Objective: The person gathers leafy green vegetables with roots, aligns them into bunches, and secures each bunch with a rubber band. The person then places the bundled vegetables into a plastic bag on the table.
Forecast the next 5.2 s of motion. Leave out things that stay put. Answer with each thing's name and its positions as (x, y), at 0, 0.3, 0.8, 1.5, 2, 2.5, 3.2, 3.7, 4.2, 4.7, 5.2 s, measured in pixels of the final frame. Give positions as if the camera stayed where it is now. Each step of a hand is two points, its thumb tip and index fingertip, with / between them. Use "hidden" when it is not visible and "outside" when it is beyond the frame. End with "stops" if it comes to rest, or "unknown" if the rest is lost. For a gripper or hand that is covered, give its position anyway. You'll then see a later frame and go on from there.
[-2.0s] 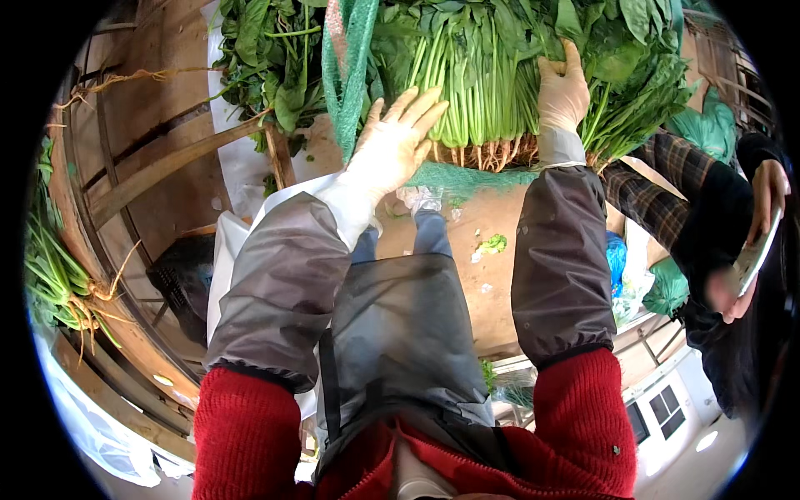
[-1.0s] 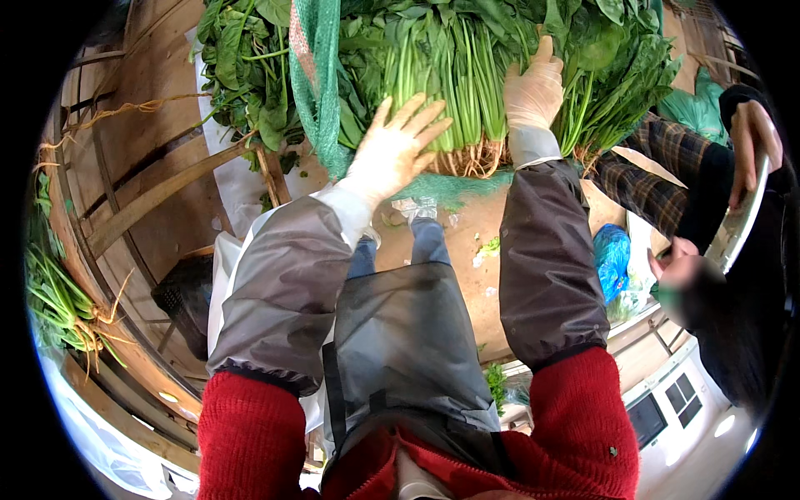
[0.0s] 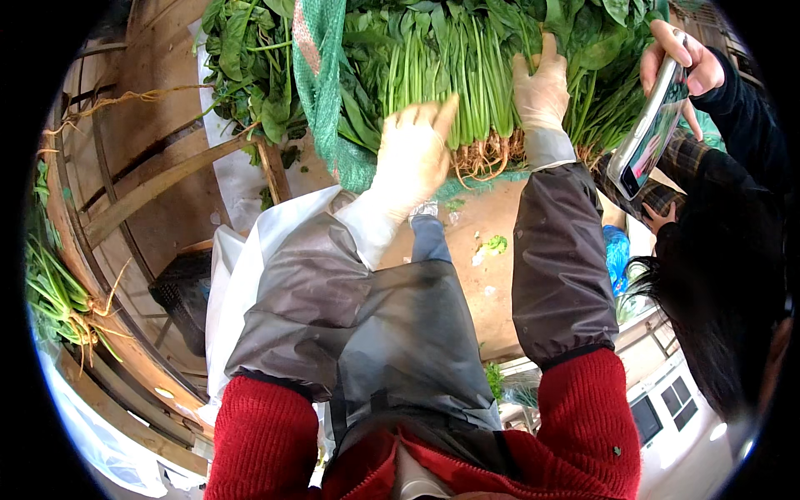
bunch of spinach with roots: (52, 290) (52, 290) (52, 290) (52, 290) (52, 290) (49, 287) (40, 279) (44, 271) (53, 264) (51, 268) (48, 311)
left hand: (437, 147)/(455, 101) (385, 128)/(383, 86) (346, 159)/(349, 129) (354, 319)/(363, 290) (106, 355)/(98, 331) (65, 337)/(70, 310) (67, 337)/(68, 314) (73, 319)/(75, 299) (72, 300)/(76, 278) (69, 302)/(73, 275) (56, 332)/(64, 278)
right hand: (517, 58)/(546, 35) (518, 60)/(543, 36) (502, 74)/(526, 34) (405, 205)/(404, 202) (86, 335)/(53, 282) (73, 317)/(83, 290) (39, 289)/(61, 306) (45, 283)/(69, 295) (60, 284)/(60, 223) (54, 277)/(61, 257) (82, 344)/(58, 321)

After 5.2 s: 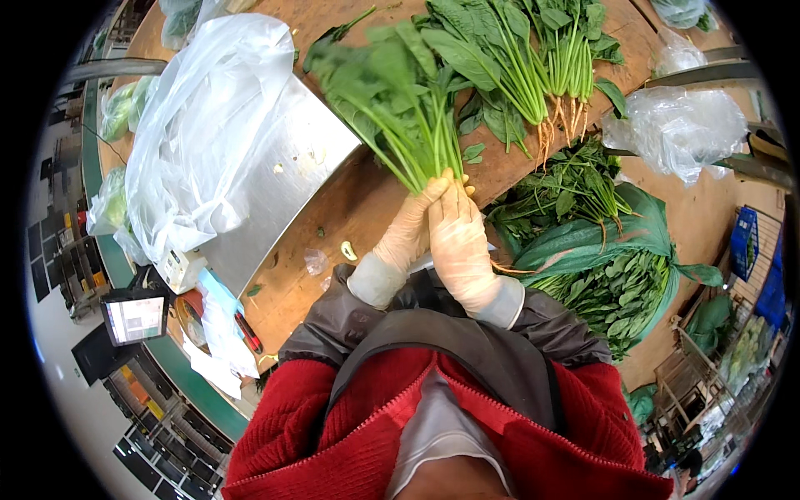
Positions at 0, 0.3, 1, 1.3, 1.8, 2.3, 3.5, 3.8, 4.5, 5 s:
bunch of spinach with roots: (402, 119) (417, 117) (404, 101) (430, 119) (430, 118) (433, 124) (435, 119) (439, 116) (428, 104) (438, 101)
left hand: (442, 184)/(461, 175) (425, 194)/(465, 173) (439, 190)/(455, 161) (446, 169)/(459, 165) (442, 171)/(457, 163) (458, 175)/(467, 171) (459, 161)/(476, 156) (456, 164)/(476, 160) (435, 158)/(464, 157) (425, 153)/(456, 153)
right hand: (440, 217)/(443, 181) (427, 263)/(423, 239) (476, 183)/(490, 182) (450, 191)/(467, 164) (495, 177)/(500, 157) (534, 163)/(518, 153) (527, 107)/(508, 104) (626, 70)/(586, 42) (456, 158)/(467, 152) (469, 190)/(470, 183)

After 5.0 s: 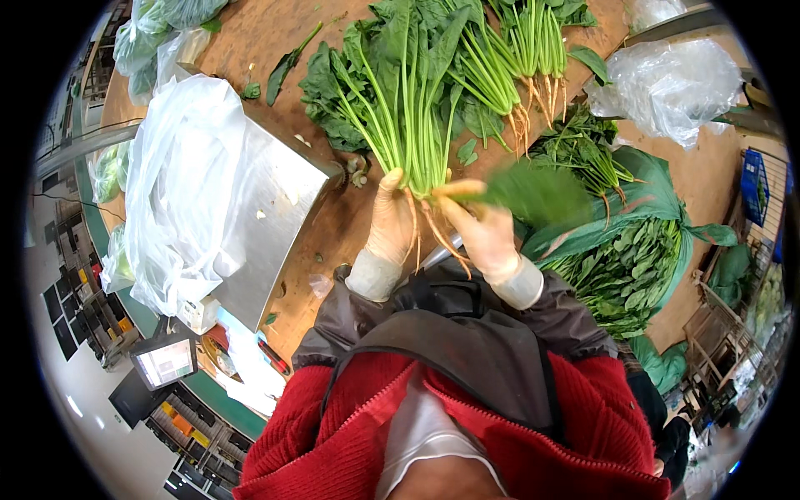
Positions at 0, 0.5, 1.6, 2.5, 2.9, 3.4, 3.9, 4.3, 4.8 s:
bunch of spinach with roots: (400, 110) (387, 125) (377, 133) (384, 122) (389, 115) (392, 121) (384, 127) (478, 126) (435, 158)
left hand: (395, 170)/(430, 159) (408, 180)/(428, 160) (399, 212)/(426, 182) (401, 178)/(433, 158) (415, 176)/(445, 164) (418, 183)/(436, 160) (385, 189)/(428, 168) (425, 231)/(450, 218) (180, 147)/(273, 162)
right hand: (446, 201)/(446, 191) (465, 169)/(475, 152) (447, 204)/(456, 174) (550, 82)/(526, 81) (564, 89)/(533, 101) (446, 206)/(445, 160) (443, 212)/(436, 181) (429, 207)/(370, 197) (472, 63)/(397, 42)

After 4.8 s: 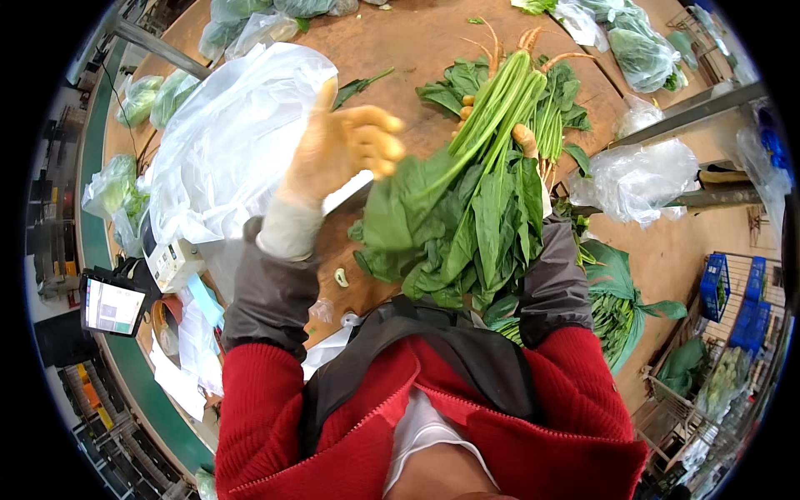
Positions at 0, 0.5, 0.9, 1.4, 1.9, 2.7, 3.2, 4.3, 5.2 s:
bunch of spinach with roots: (472, 181) (452, 190) (295, 256) (268, 164) (280, 123) (238, 125) stops
large translucent plastic bag: (231, 144) (231, 144) (241, 127) (250, 83) (294, 155) (237, 151) stops
bunch of spinach with roots: hidden hidden hidden hidden hidden (466, 119) (454, 132) (444, 129) (426, 118)
left hand: (317, 81)/(391, 127) (198, 162)/(167, 151) (156, 132)/(152, 128) (169, 236)/(159, 225) (208, 339)/(195, 320) (461, 171)/(464, 168) (460, 172)/(474, 166) (453, 164)/(469, 160) (439, 154)/(452, 152)
right hand: (521, 124)/(475, 100) (517, 130)/(459, 87) (265, 218)/(252, 235) (242, 134)/(235, 129) (227, 99)/(232, 90) (475, 170)/(488, 166) (472, 183)/(480, 174) (523, 203)/(523, 197) (503, 153)/(512, 150)

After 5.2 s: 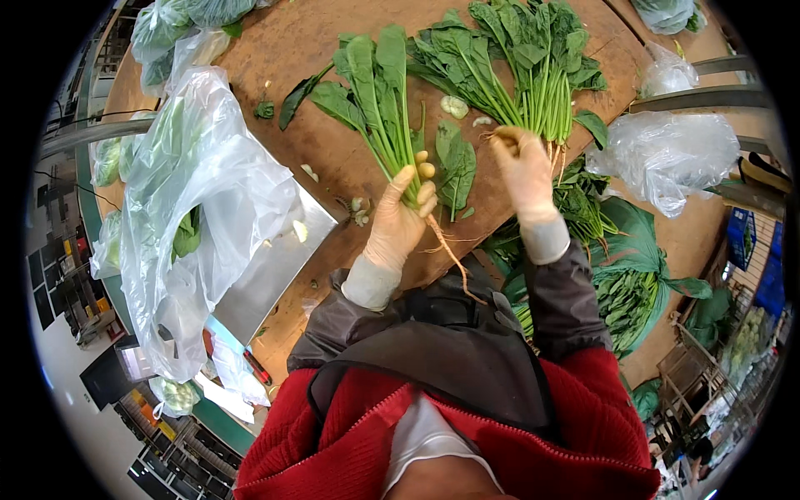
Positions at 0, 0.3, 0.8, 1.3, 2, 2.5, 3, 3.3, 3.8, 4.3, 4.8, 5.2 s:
bunch of spinach with roots: (381, 125) (385, 119) (370, 125) (418, 141) (450, 130) (428, 116) (430, 123) (424, 130) (416, 135) (425, 143) stops
spinach plant with root: (469, 75) (467, 76) (484, 84) (465, 118) hidden hidden hidden hidden hidden hidden hidden hidden
left hand: (405, 171)/(424, 159) (423, 169)/(426, 163) (420, 172)/(423, 162) (458, 192)/(470, 171) (480, 179)/(489, 170) (447, 166)/(463, 149) (465, 179)/(469, 160) (451, 194)/(470, 169) (438, 194)/(461, 173) (439, 188)/(462, 177) (443, 200)/(453, 191) (440, 201)/(463, 194)
right hand: (492, 144)/(503, 134) (510, 130)/(516, 124) (522, 128)/(512, 124) (483, 178)/(496, 165) (494, 194)/(498, 186) (532, 158)/(539, 155) (487, 182)/(499, 170) (460, 201)/(469, 191) (449, 214)/(458, 207) (509, 224)/(505, 215) (456, 217)/(457, 207) (445, 225)/(453, 213)

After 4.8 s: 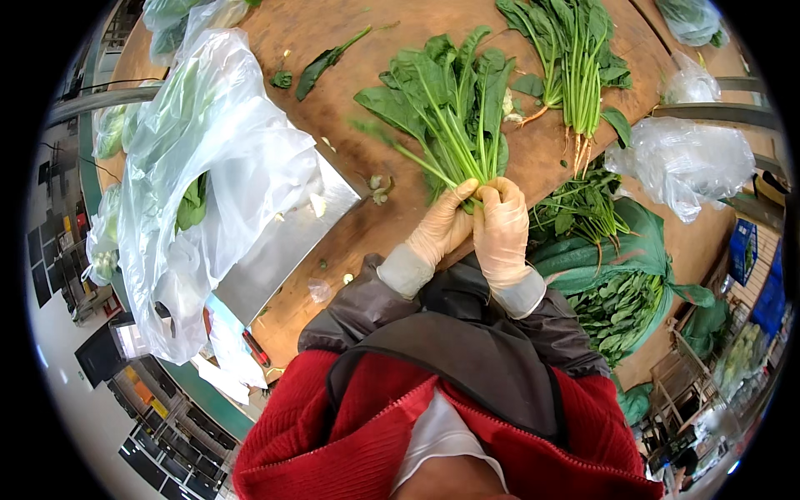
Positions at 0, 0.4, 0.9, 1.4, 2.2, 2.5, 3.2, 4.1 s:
bunch of spinach with roots: (448, 125) (449, 128) (443, 115) (430, 97) (418, 84) (423, 97) (448, 124) (451, 128)
spinach plant with root: (544, 52) (544, 52) (544, 52) (544, 52) (606, 92) (573, 89) hidden hidden
left hand: (468, 183)/(478, 175) (465, 184)/(487, 179) (467, 193)/(484, 158) (455, 163)/(464, 141) (454, 159)/(462, 134) (463, 164)/(467, 146) (447, 177)/(471, 171) (472, 196)/(489, 181)
right hand: (481, 202)/(484, 191) (469, 209)/(476, 198) (564, 227)/(555, 223) (575, 112)/(608, 106) (615, 157)/(606, 145) (573, 163)/(577, 152) (498, 222)/(498, 207) (479, 224)/(483, 192)

